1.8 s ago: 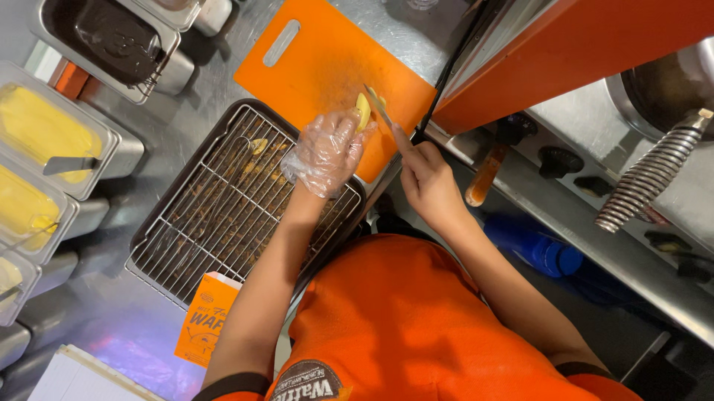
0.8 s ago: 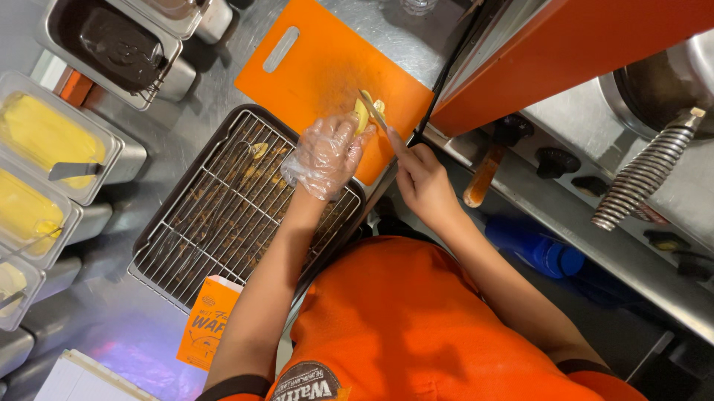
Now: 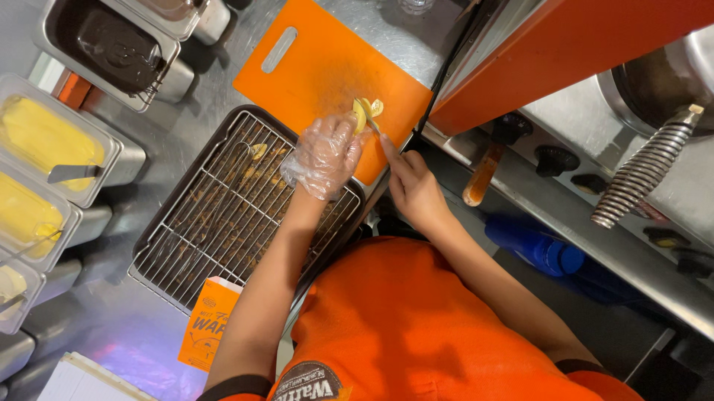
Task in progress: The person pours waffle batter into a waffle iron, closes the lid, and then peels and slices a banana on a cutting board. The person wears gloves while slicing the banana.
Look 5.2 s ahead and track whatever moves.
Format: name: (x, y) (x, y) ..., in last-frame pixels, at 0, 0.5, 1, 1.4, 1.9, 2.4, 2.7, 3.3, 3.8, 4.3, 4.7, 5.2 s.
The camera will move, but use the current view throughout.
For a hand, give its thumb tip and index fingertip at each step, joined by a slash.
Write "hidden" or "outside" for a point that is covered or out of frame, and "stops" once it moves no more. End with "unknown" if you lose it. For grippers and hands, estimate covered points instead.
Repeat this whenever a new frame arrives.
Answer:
left hand: (363, 135)/(355, 118) (355, 145)/(352, 117) stops
right hand: (393, 173)/(385, 137) (397, 172)/(390, 136) (400, 174)/(391, 137) (396, 175)/(389, 138) (396, 173)/(389, 138) (394, 178)/(387, 141) (390, 177)/(383, 141) (394, 184)/(388, 147) (394, 184)/(387, 146) (392, 179)/(385, 143) (396, 187)/(388, 149) (395, 186)/(388, 148)

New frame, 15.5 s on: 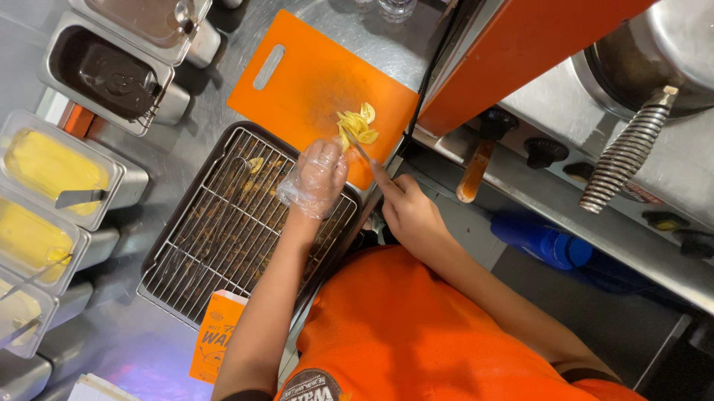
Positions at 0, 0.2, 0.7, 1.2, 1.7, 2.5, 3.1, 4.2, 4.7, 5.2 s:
left hand: (341, 158)/(339, 148) (341, 158)/(340, 147) (344, 158)/(341, 149) (344, 157)/(339, 147) (345, 157)/(340, 138) (346, 157)/(341, 132) (345, 156)/(337, 124) stops

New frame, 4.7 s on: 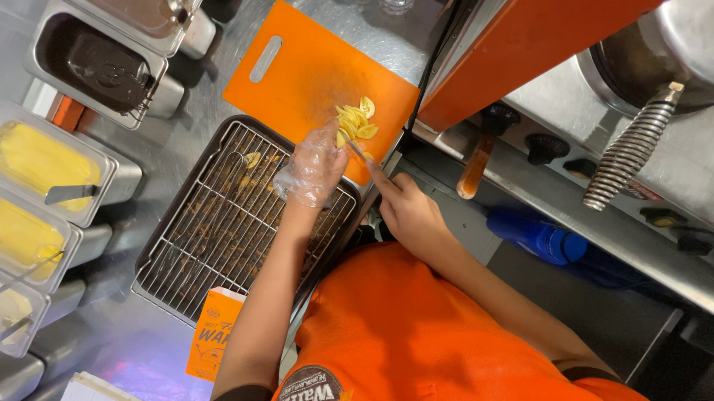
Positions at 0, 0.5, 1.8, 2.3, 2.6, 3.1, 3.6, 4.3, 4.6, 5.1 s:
small kitchen knife: (368, 163) (365, 156) (365, 156) (374, 167) (373, 166) (366, 160) (371, 165) (367, 164) (368, 161) (386, 175)
right hand: (385, 203)/(370, 163) (382, 187)/(366, 154) (385, 188)/(368, 155) (400, 200)/(378, 167) (401, 202)/(379, 165) (388, 194)/(369, 160) (397, 194)/(375, 164) (392, 197)/(372, 163) (391, 191)/(370, 160) (417, 208)/(391, 175)

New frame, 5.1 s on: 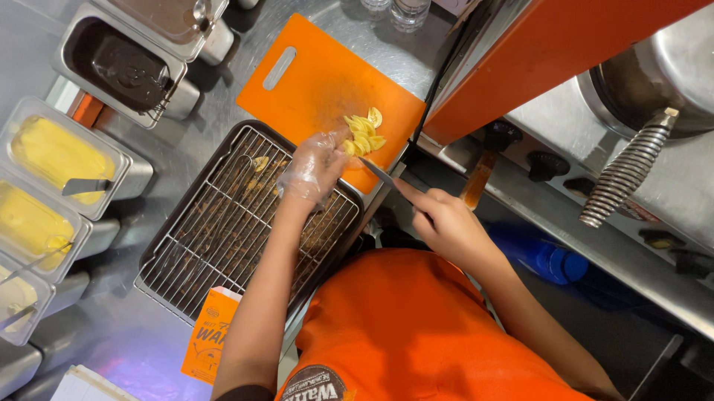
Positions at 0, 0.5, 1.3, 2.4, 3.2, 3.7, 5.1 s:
small kitchen knife: (392, 182) (400, 190) (403, 193) (393, 173) (385, 191) (347, 169) (350, 181)
peeled banana: (348, 147) (359, 139) (367, 136) (357, 145) stops
left hand: (352, 159)/(348, 132) (352, 146)/(352, 141) (359, 137)/(358, 135) (370, 116)/(354, 104) (345, 86)/(340, 85) (355, 112)/(347, 114) (316, 100)/(310, 104)
right hand: (420, 214)/(397, 181) (425, 225)/(404, 192) (426, 230)/(409, 195) (415, 206)/(390, 178) (407, 224)/(384, 197) (366, 195)/(349, 170) (380, 204)/(367, 175)

